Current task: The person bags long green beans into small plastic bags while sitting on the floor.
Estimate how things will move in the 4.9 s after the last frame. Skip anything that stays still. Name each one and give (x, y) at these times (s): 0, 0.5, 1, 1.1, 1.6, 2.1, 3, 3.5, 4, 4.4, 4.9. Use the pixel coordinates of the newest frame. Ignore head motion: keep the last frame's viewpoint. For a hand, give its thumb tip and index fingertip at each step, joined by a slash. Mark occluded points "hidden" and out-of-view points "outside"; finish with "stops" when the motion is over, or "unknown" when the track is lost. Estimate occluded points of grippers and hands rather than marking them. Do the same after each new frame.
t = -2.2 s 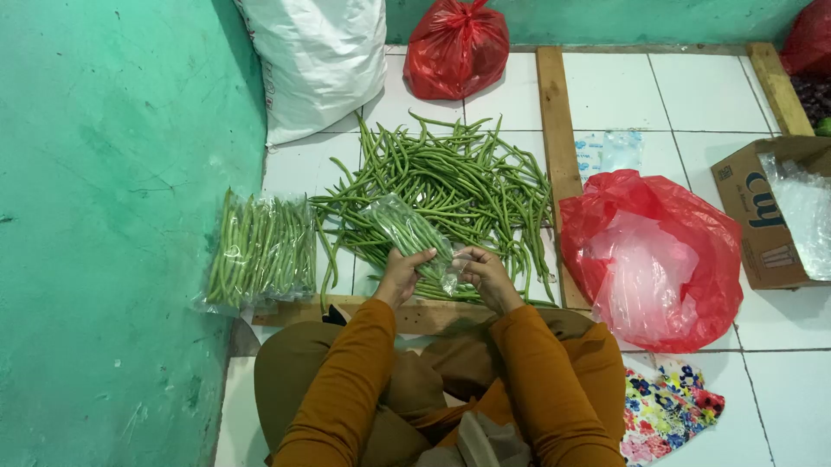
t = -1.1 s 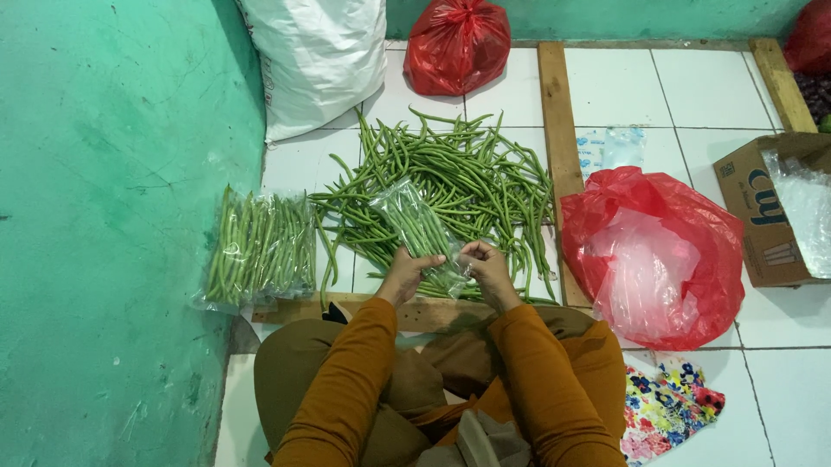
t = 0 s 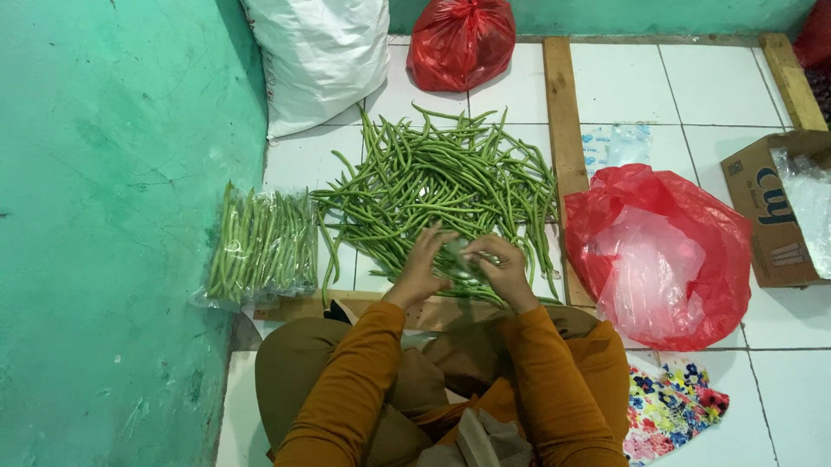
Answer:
clear plastic bag filled with green beans: (454, 263) (459, 253) (452, 247) (456, 247) (457, 261) (458, 255) (468, 259) (480, 263) (483, 251) (441, 258) (396, 235)
left hand: (451, 281)/(458, 235) (461, 268)/(449, 239) (455, 266)/(438, 248) (468, 277)/(455, 258) (466, 291)/(450, 284) (462, 282)/(453, 267) (462, 285)/(455, 267) (457, 280)/(455, 269) (443, 265)/(413, 246) (443, 253)/(448, 260) (381, 232)/(388, 228)
right hand: (468, 250)/(464, 248) (489, 230)/(495, 213) (468, 264)/(472, 253) (472, 261)/(476, 252) (464, 277)/(469, 267) (462, 272)/(468, 270) (469, 275)/(475, 272) (457, 272)/(466, 262) (487, 252)/(493, 250) (452, 272)/(448, 269) (458, 278)/(458, 263)

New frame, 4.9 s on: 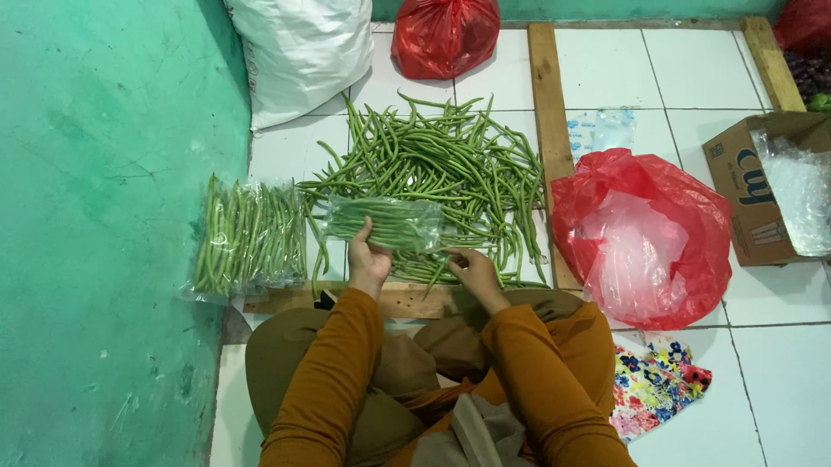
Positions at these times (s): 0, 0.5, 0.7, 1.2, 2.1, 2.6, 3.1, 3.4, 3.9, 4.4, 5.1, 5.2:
clear plastic bag filled with green beans: (384, 223) (385, 224) (385, 224) (384, 223) (376, 221) (398, 233) (398, 233) (393, 234) (400, 233) (415, 236) (424, 247) (424, 247)
single green bean: hidden hidden hidden (433, 267) (462, 222) (437, 228) hidden hidden hidden hidden hidden hidden
left hand: (369, 221)/(376, 216) (369, 222)/(377, 217) (369, 224)/(377, 219) (369, 224)/(377, 218) (365, 225)/(369, 218) (392, 232)/(390, 224) (411, 229)/(384, 241) (405, 230)/(384, 238) (413, 228)/(387, 239) (431, 239)/(408, 244) (433, 251)/(420, 249) (434, 248)/(420, 246)
right hand: (447, 264)/(447, 250) (428, 295)/(429, 289) (428, 306)/(432, 288) (435, 290)/(443, 286) (488, 234)/(489, 226) (462, 242)/(464, 231) (457, 253)/(460, 244) (455, 250)/(455, 239) (458, 248)/(458, 240) (452, 256)/(456, 254) (460, 252)/(459, 244) (460, 246)/(461, 243)

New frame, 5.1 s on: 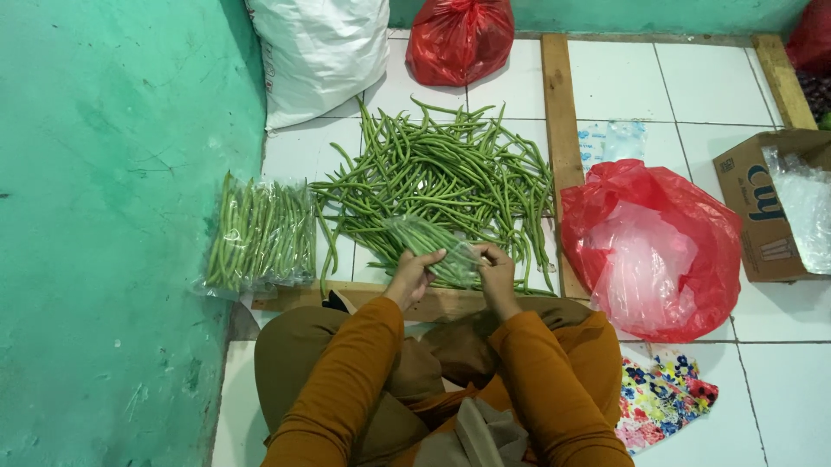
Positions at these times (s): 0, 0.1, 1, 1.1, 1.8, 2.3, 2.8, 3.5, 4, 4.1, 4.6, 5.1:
clear plastic bag filled with green beans: (434, 249) (434, 249) (427, 275) (423, 258) (290, 218) (273, 218) (276, 224) (281, 235) stops
left hand: (443, 254)/(429, 252) (443, 250)/(429, 248) (428, 263)/(418, 246) (400, 252)/(396, 242) (269, 251)/(259, 249) (247, 240)/(240, 232) (260, 256)/(260, 230) (315, 227)/(313, 211) (343, 248)/(332, 217) (353, 235)/(334, 207) (408, 223)/(395, 226) (478, 262)/(446, 220)
right hand: (470, 255)/(469, 248) (469, 249)/(471, 247) (435, 279)/(416, 252) (410, 261)/(412, 245) (286, 216)/(296, 217) (261, 220)/(295, 202) (291, 221)/(293, 196) (328, 208)/(309, 194) (352, 213)/(346, 194) (367, 205)/(363, 189) (415, 197)/(422, 179) (476, 202)/(490, 180)

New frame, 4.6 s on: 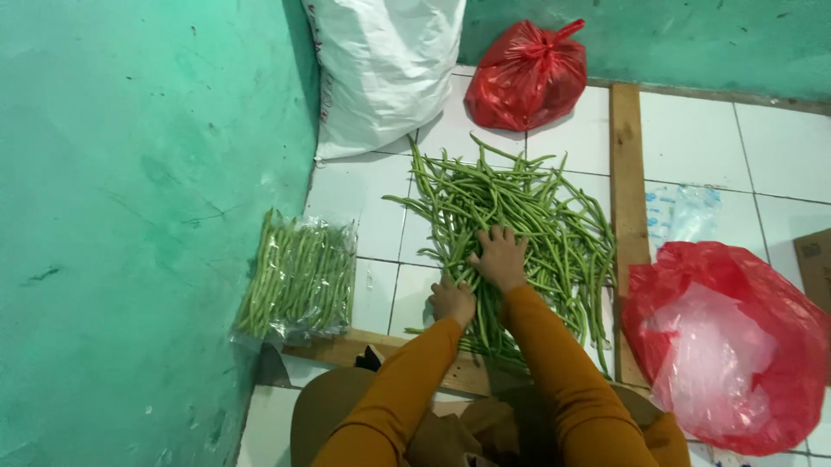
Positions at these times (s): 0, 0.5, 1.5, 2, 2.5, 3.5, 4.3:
thin clear plastic bag: hidden hidden hidden hidden (723, 367) (740, 361) (507, 292)
pile of loose green beans: (509, 236) (512, 244) (519, 254) stops
left hand: (461, 282)/(445, 281) (542, 347)/(509, 294) (475, 329)/(483, 294) (621, 376)/(656, 367) (724, 438)/(724, 417) (719, 400)/(719, 374) (510, 295)/(502, 281)
right hand: (472, 255)/(480, 237) (541, 275)/(558, 250) (557, 329)/(559, 305) (687, 360)/(691, 349) (722, 412)/(732, 388) (775, 402)/(779, 382) (533, 309)/(537, 286)

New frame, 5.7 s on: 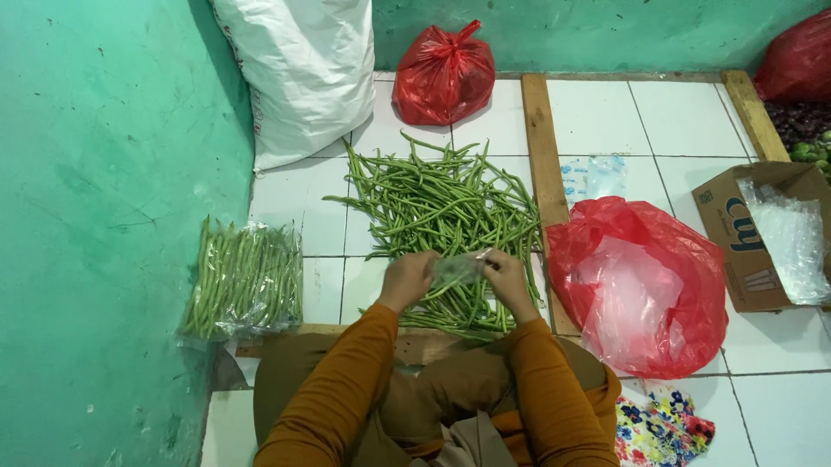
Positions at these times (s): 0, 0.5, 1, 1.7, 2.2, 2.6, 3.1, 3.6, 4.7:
thin clear plastic bag: (457, 269) (437, 248) (435, 248) (401, 227) (389, 223) (384, 222) (378, 222) (370, 223) (395, 208)
single green bean: hidden hidden hidden hidden hidden hidden (468, 232) (465, 235) (427, 247)
left hand: (430, 272)/(439, 258) (390, 227)/(391, 229) (384, 221)/(385, 221) (404, 229)/(409, 226) (389, 224)/(384, 220) (385, 222)/(379, 220) (379, 221)/(375, 221) (372, 222)/(368, 222) (445, 241)/(430, 233)
right hand: (477, 267)/(473, 263) (482, 260)/(482, 252) (476, 260)/(478, 249) (453, 260)/(453, 245) (441, 303)/(435, 294) (439, 299)/(440, 293) (499, 239)/(504, 235) (513, 240)/(518, 233) (451, 261)/(454, 252)

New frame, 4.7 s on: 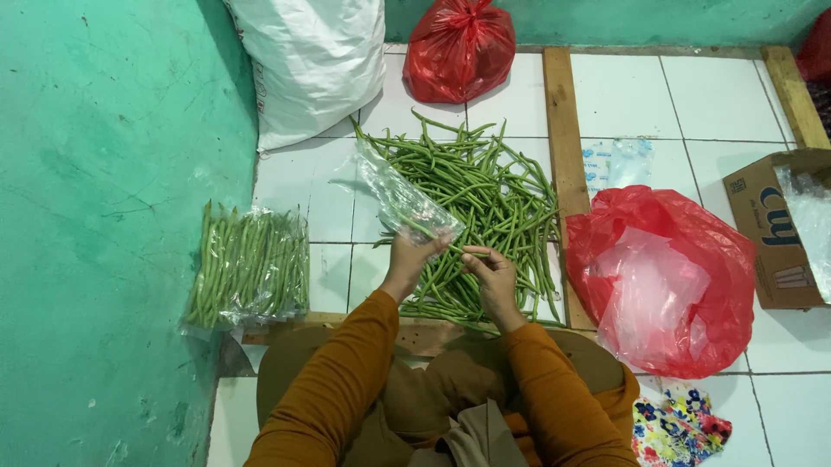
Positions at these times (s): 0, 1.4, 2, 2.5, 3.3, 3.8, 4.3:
thin clear plastic bag: (405, 198) (412, 207) (422, 220) (421, 227) (418, 216) (400, 213) (404, 213)
single green bean: (439, 240) (432, 233) (415, 229) (411, 235) (406, 227) (383, 219) (388, 220)
left hand: (459, 236)/(443, 226) (407, 214)/(403, 215) (478, 248)/(445, 257) (416, 216)/(434, 214) (423, 217)/(404, 208) (398, 211)/(370, 203) (401, 214)/(377, 204)
right hand: (464, 256)/(467, 245) (471, 247)/(472, 239) (466, 254)/(466, 247) (449, 266)/(449, 263) (455, 261)/(466, 237) (464, 262)/(461, 250) (462, 284)/(449, 278)

